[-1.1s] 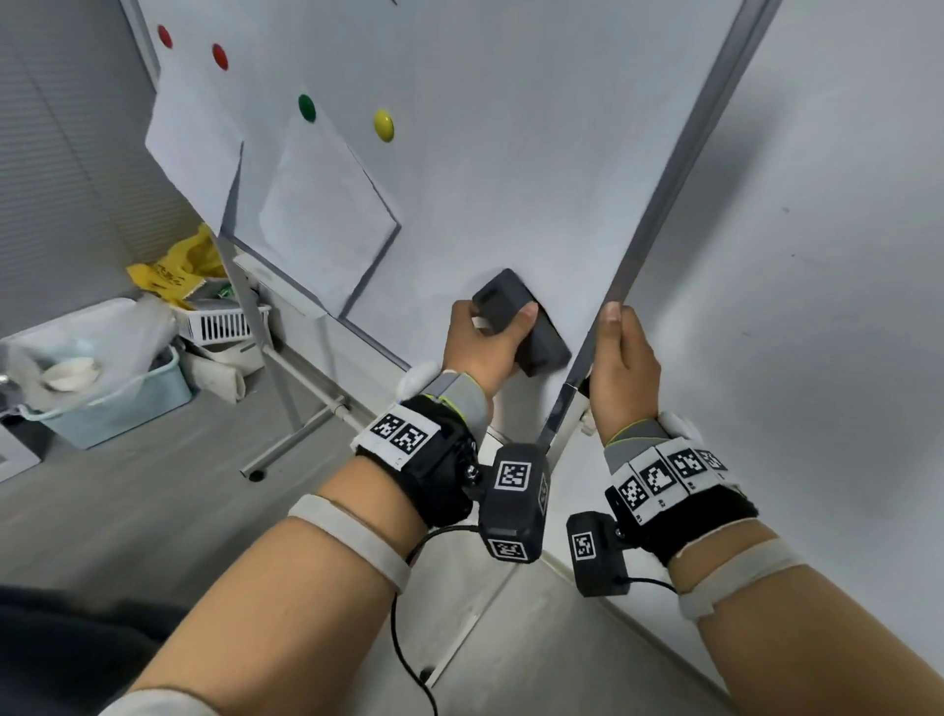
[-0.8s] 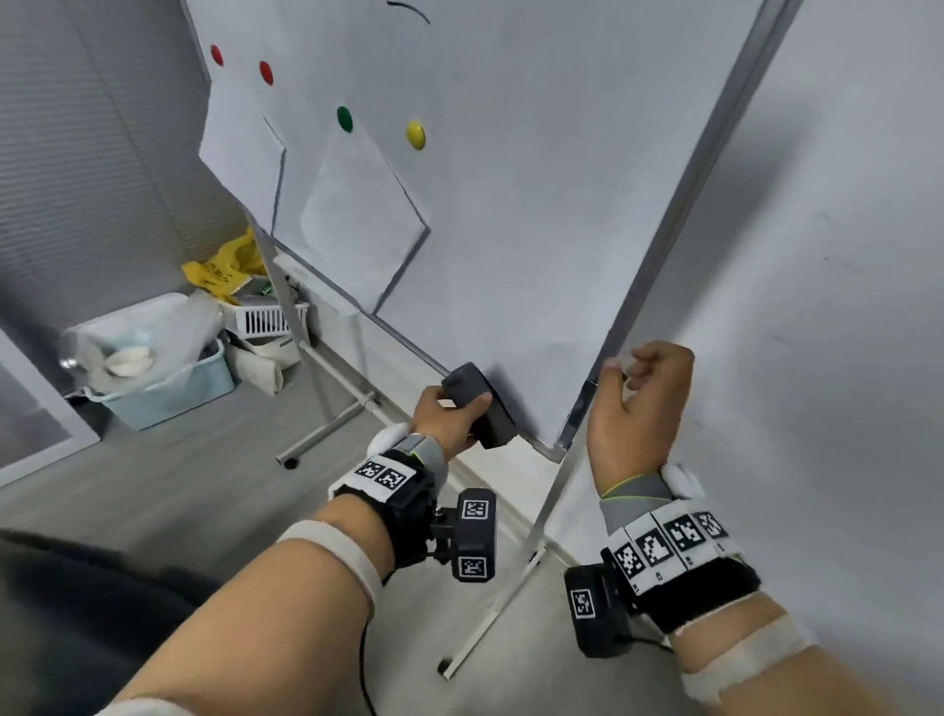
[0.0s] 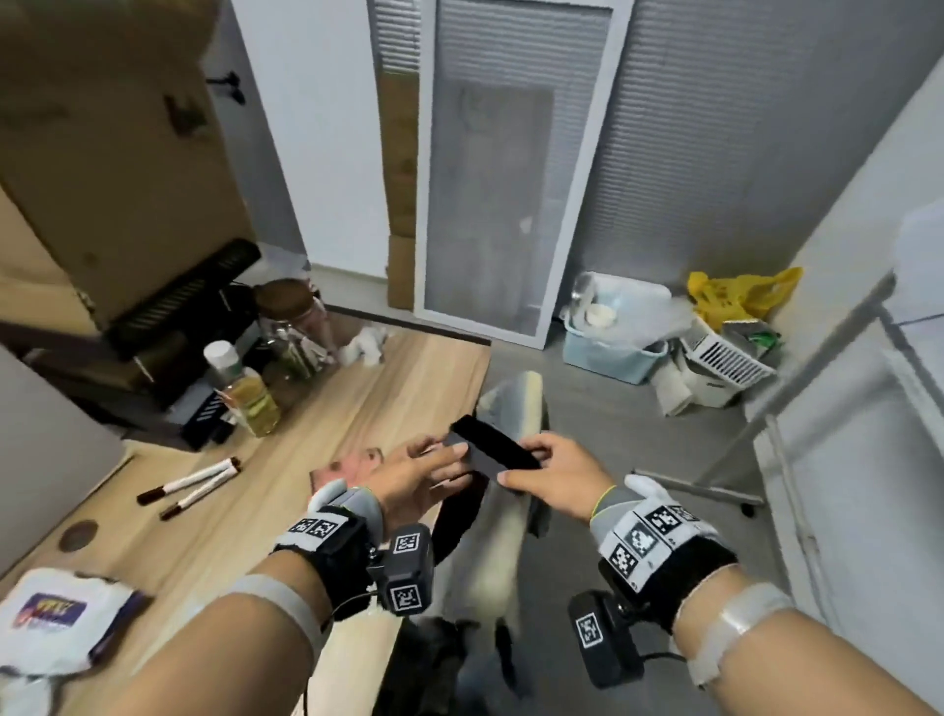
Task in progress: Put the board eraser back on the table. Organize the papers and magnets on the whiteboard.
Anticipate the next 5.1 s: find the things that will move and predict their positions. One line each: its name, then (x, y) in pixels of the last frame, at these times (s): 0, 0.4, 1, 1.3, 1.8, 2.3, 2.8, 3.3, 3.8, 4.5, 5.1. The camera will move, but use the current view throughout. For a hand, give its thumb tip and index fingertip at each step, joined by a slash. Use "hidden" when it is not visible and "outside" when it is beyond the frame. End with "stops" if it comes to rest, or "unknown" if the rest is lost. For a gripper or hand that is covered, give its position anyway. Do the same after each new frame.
black board eraser: (491, 447) (338, 413) (327, 397) hidden hidden hidden hidden hidden hidden hidden hidden
white paper sheet: (922, 266) (922, 266) (922, 266) (922, 266) (922, 266) (922, 266) (922, 266) (922, 266) (922, 266) outside outside
left hand: (452, 449)/(444, 441) (292, 426)/(294, 425) (488, 313)/(495, 315) (860, 252)/(872, 269) outside outside outside outside outside outside outside
right hand: (483, 477)/(500, 452) (361, 445)/(369, 420) (481, 358)/(483, 360) (855, 313)/(846, 316) outside outside outside outside outside outside outside

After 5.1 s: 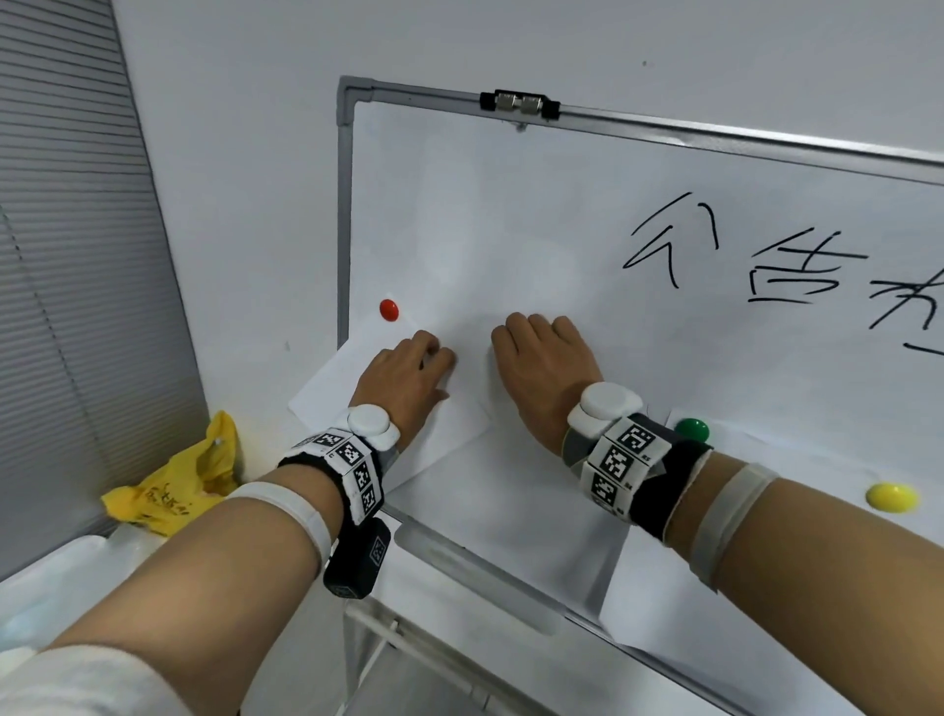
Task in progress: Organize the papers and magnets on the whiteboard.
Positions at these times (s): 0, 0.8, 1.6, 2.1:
white paper sheet: (386, 406) (382, 403) (442, 424) (443, 428)
red round magnet: hidden hidden (528, 361) (496, 360)
left hand: (440, 405)/(439, 371) (443, 400)/(443, 366) (494, 344)/(492, 339) (488, 341)/(489, 337)
right hand: (538, 361)/(516, 362) (453, 451)/(467, 423) (522, 355)/(524, 335) (499, 358)/(505, 358)

